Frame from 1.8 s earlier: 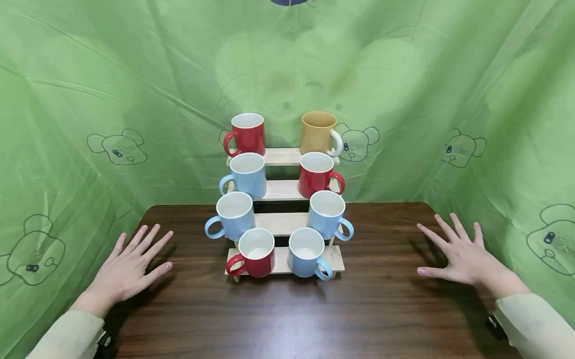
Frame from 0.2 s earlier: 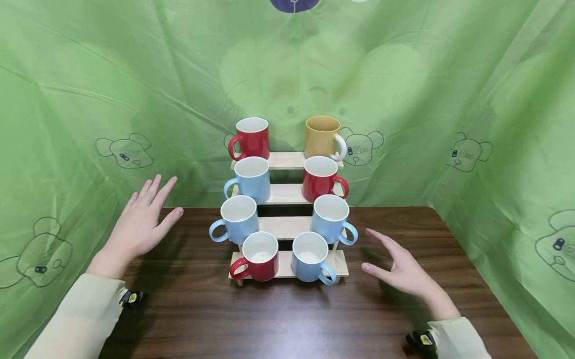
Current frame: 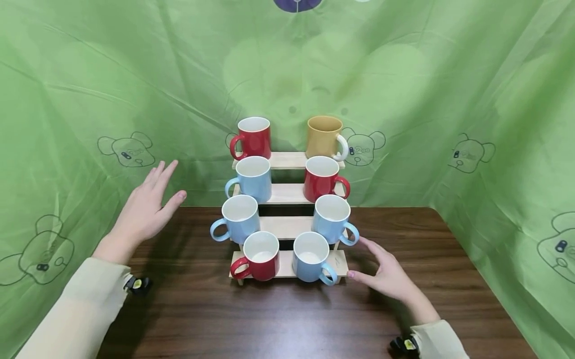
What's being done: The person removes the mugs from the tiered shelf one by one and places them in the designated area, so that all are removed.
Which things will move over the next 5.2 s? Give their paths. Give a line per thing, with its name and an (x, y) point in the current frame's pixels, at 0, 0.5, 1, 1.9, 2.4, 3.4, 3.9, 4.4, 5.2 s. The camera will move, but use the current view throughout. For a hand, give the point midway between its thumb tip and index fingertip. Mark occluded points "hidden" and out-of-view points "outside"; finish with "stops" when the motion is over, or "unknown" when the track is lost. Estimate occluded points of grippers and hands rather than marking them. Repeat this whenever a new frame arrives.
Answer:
red mug with white interior: (254, 137) (254, 137) (254, 137) (254, 137) (254, 138) (254, 137) (256, 137) (249, 131) (228, 120)
left hand: (176, 177) (178, 147) (194, 136) (228, 135) (238, 143) (238, 146) (236, 147) (230, 139) (212, 133)
right hand: (353, 255) (341, 265) stops

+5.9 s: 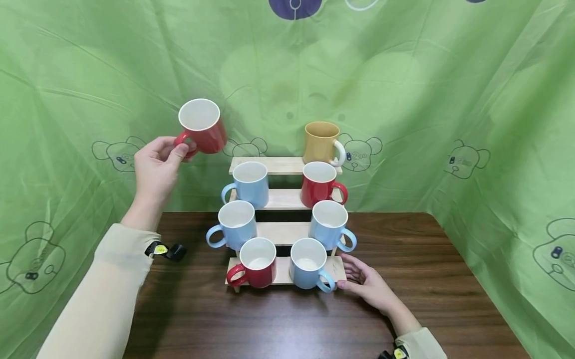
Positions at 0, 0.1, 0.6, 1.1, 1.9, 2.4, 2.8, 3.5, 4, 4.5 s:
red mug with white interior: (202, 127) (198, 128) (185, 148) (179, 171) (189, 195) (196, 210) (202, 214) (208, 217) (211, 221) (212, 222)
left hand: (184, 141) (181, 144) (168, 164) (162, 187) (174, 211) (181, 226) (188, 229) (194, 233) (198, 236) (200, 237)

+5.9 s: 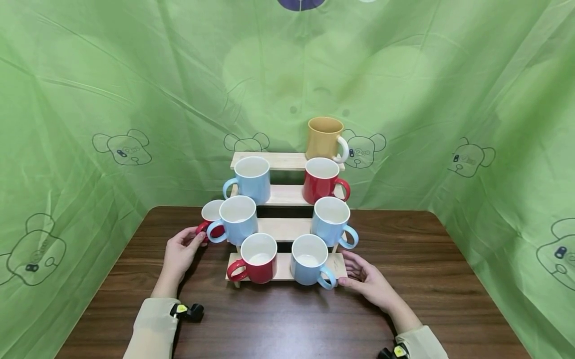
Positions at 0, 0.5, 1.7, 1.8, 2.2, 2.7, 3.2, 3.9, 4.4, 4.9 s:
left hand: (200, 233) (198, 232) (213, 255) (216, 256) (228, 265) stops

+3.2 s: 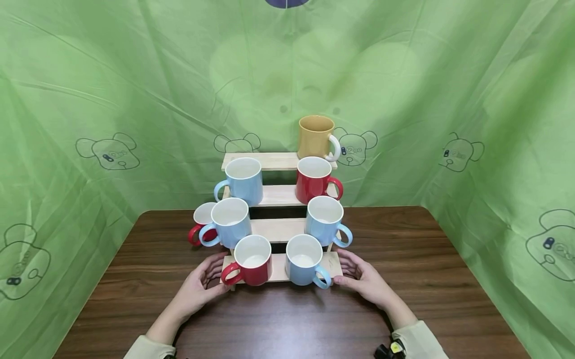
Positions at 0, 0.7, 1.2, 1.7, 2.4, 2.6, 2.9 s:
right hand: (335, 266) (336, 267) (358, 241) (365, 196) (350, 157) (345, 155) (340, 150)

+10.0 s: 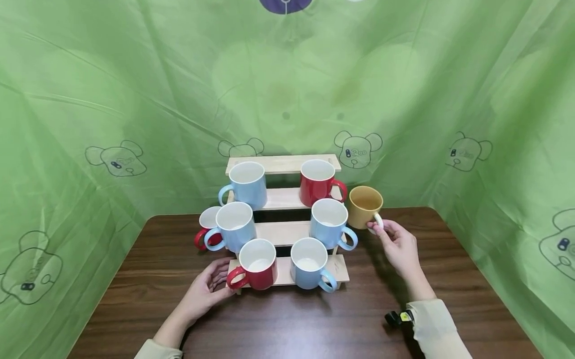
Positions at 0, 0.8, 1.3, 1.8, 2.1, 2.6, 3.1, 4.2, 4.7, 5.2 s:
yellow mug with white handle: (364, 207) (360, 216) stops
right hand: (374, 226) (370, 233) (369, 235) (369, 237) (368, 238) (368, 238) (370, 236) (373, 213) (361, 191) (355, 178)

